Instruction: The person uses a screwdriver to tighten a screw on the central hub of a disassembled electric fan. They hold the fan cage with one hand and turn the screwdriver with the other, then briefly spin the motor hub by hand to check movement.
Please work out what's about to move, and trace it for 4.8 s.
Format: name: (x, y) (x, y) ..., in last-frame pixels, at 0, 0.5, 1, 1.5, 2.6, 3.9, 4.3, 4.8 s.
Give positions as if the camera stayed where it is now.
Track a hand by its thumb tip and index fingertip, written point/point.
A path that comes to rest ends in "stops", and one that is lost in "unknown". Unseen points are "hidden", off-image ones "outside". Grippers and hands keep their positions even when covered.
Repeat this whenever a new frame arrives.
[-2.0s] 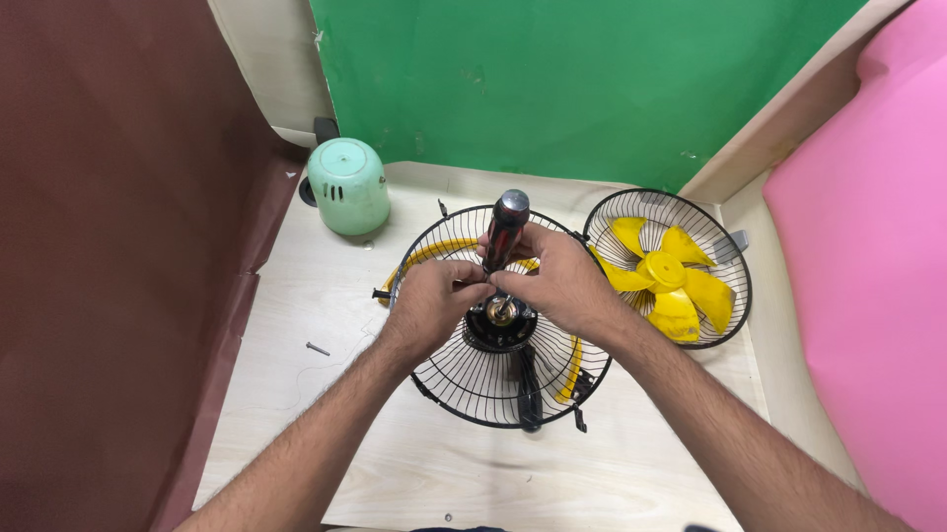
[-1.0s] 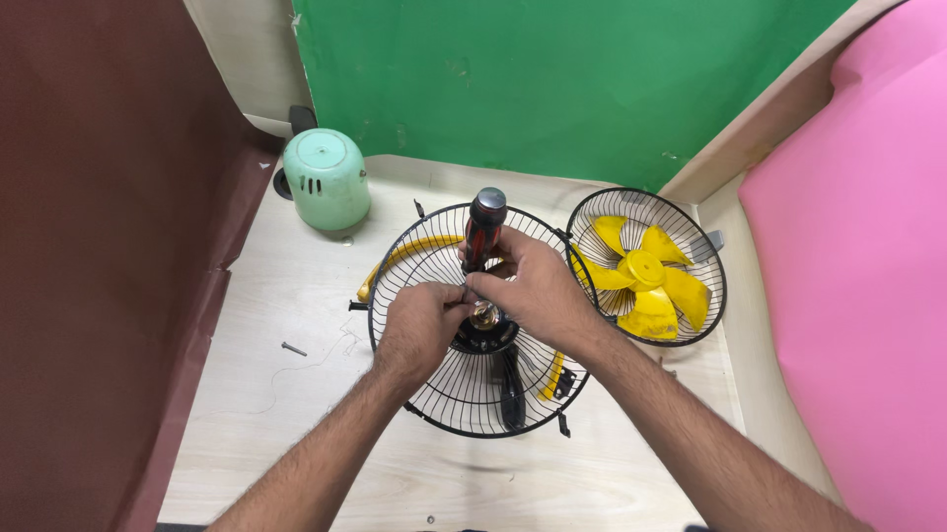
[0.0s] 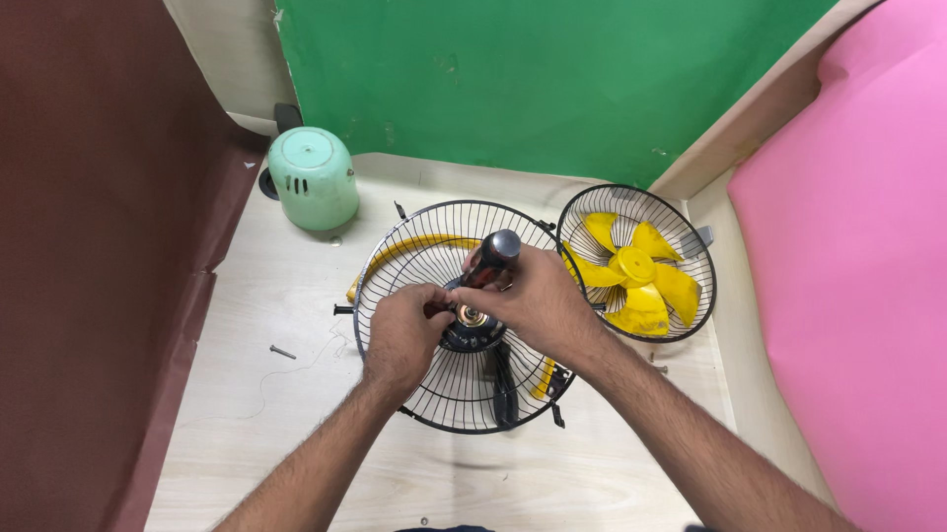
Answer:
red and black screwdriver: (479, 272) (568, 267) (532, 331) (529, 333) (520, 322) stops
left hand: (451, 316)/(449, 307) (447, 315)/(454, 310) (457, 317)/(449, 314) (458, 317)/(447, 320) (451, 320)/(446, 317) (455, 322)/(445, 324) (454, 327)/(435, 320) (464, 331)/(440, 318)
right hand: (459, 300)/(473, 279) (540, 276)/(542, 276) (502, 338)/(515, 347) (501, 341)/(518, 351) (487, 337)/(518, 352) stops

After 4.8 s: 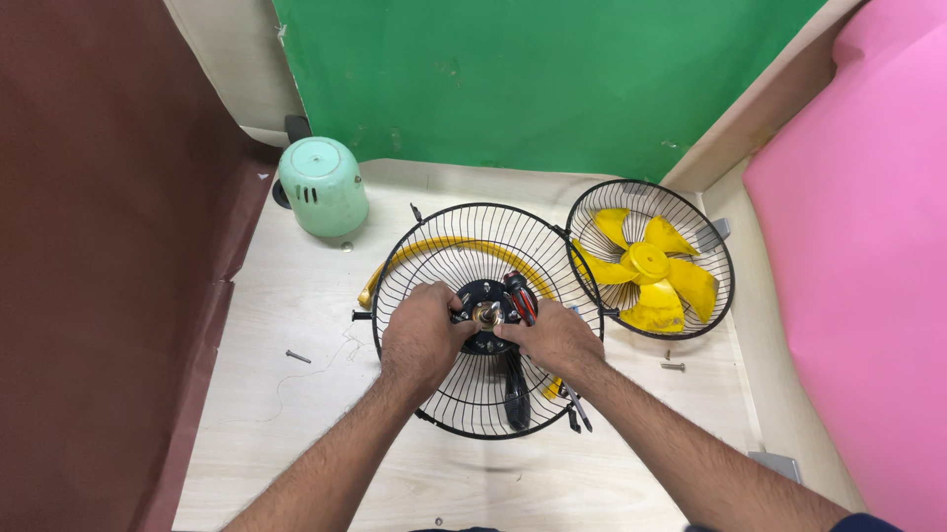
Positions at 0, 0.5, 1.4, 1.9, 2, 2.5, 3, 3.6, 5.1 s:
left hand: (474, 329)/(451, 317) (475, 322)/(450, 321) (475, 317)/(452, 316) (467, 317)/(454, 319) stops

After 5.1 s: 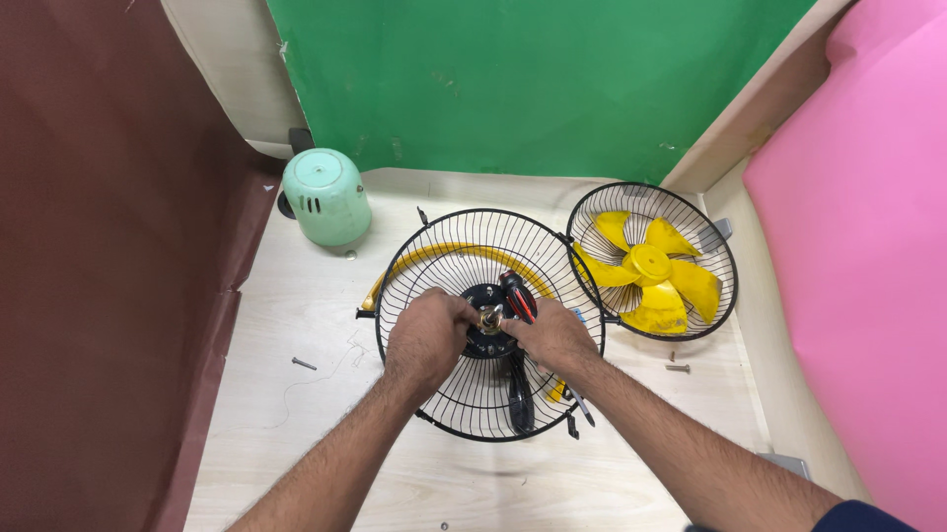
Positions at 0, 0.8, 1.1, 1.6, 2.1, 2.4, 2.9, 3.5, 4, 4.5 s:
red and black screwdriver: (528, 316) (529, 317) (530, 314) (554, 273) (505, 269) (496, 268) (490, 263) (479, 262) (478, 263) (558, 222)
left hand: (469, 320)/(472, 322) (478, 324)/(451, 328) (477, 322)/(452, 327) (472, 319)/(451, 327) (467, 319)/(450, 325) (473, 317)/(455, 324) (469, 318)/(454, 322) (470, 315)/(454, 318) (471, 315)/(449, 301) (475, 318)/(451, 302)
right hand: (505, 327)/(526, 338) (507, 329)/(529, 338) (507, 325)/(526, 334) (552, 252)/(549, 261) (485, 281)/(493, 256) (479, 280)/(488, 256) (476, 275)/(484, 247) (459, 286)/(490, 270) (469, 294)/(468, 270) (527, 237)/(542, 243)

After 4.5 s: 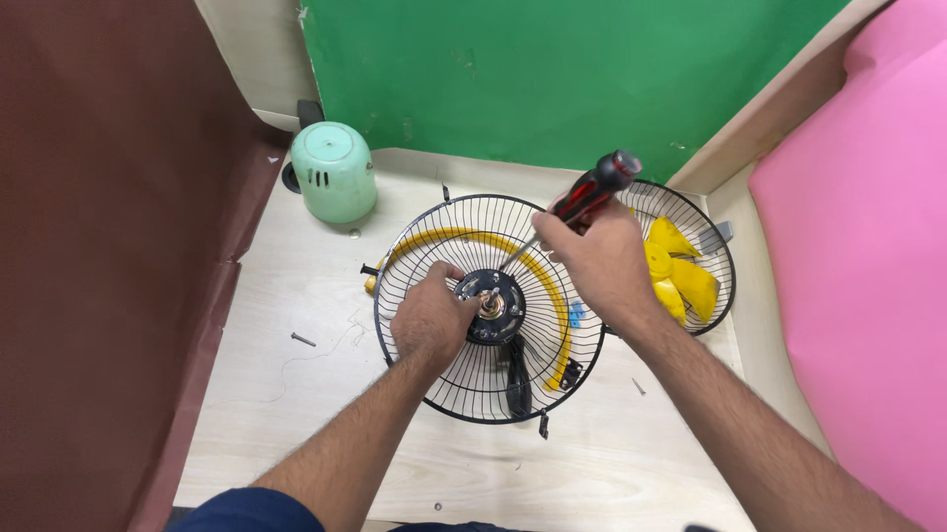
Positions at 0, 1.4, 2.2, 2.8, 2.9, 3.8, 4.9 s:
red and black screwdriver: (570, 210) (576, 369) (611, 270) (559, 240) (558, 245) (565, 246) (560, 236)
left hand: (478, 302)/(454, 287) (492, 304)/(492, 269) (486, 332)/(491, 314) (486, 327)/(486, 313) (484, 326)/(486, 311) (495, 353)/(495, 302) (490, 354)/(488, 299)
right hand: (539, 222)/(552, 231) (555, 381)/(561, 381) (604, 271)/(596, 270) (543, 249)/(557, 231) (539, 255)/(553, 238) (549, 254)/(563, 237) (544, 247)/(557, 233)

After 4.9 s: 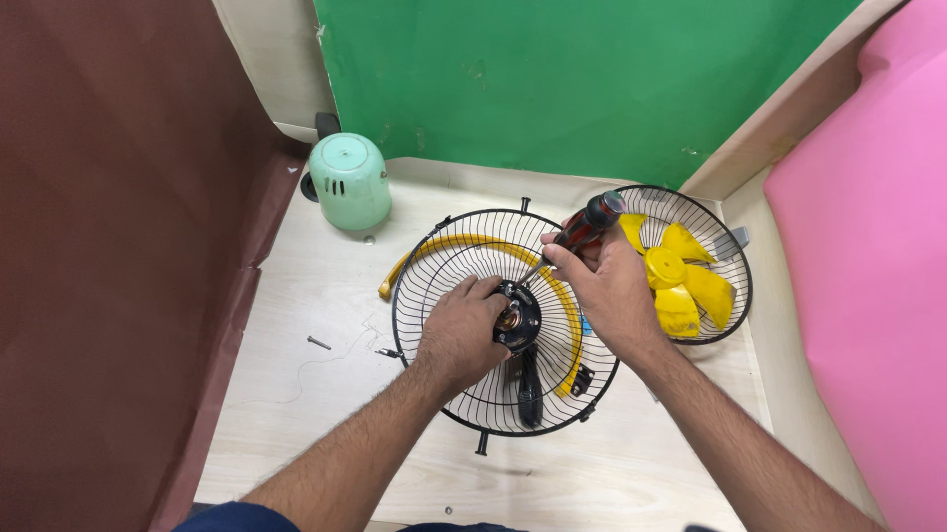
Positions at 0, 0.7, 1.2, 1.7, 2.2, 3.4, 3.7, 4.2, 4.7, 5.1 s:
right hand: (553, 250)/(567, 236) (541, 262)/(567, 253) (541, 271)/(539, 253) (548, 270)/(545, 247) (541, 264)/(561, 251) (545, 259)/(563, 265) (549, 267)/(553, 253) (552, 262)/(563, 249) (547, 261)/(555, 250) (560, 261)/(554, 240)

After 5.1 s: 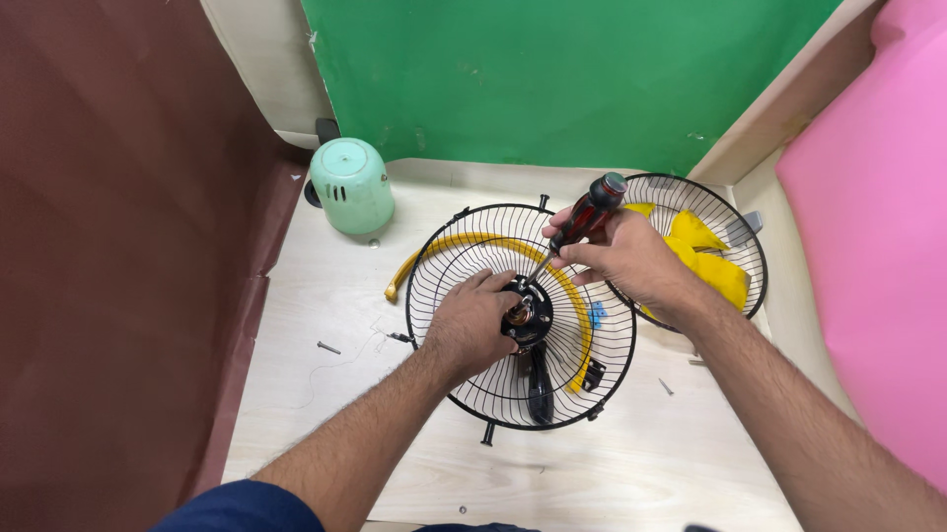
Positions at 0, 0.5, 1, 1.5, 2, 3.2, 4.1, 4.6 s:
right hand: (563, 253)/(556, 232) (560, 252)/(550, 228) (550, 250)/(551, 234) (549, 248)/(565, 240) (536, 253)/(561, 247) (549, 248)/(575, 254) (554, 253)/(547, 240) (542, 248)/(553, 238)

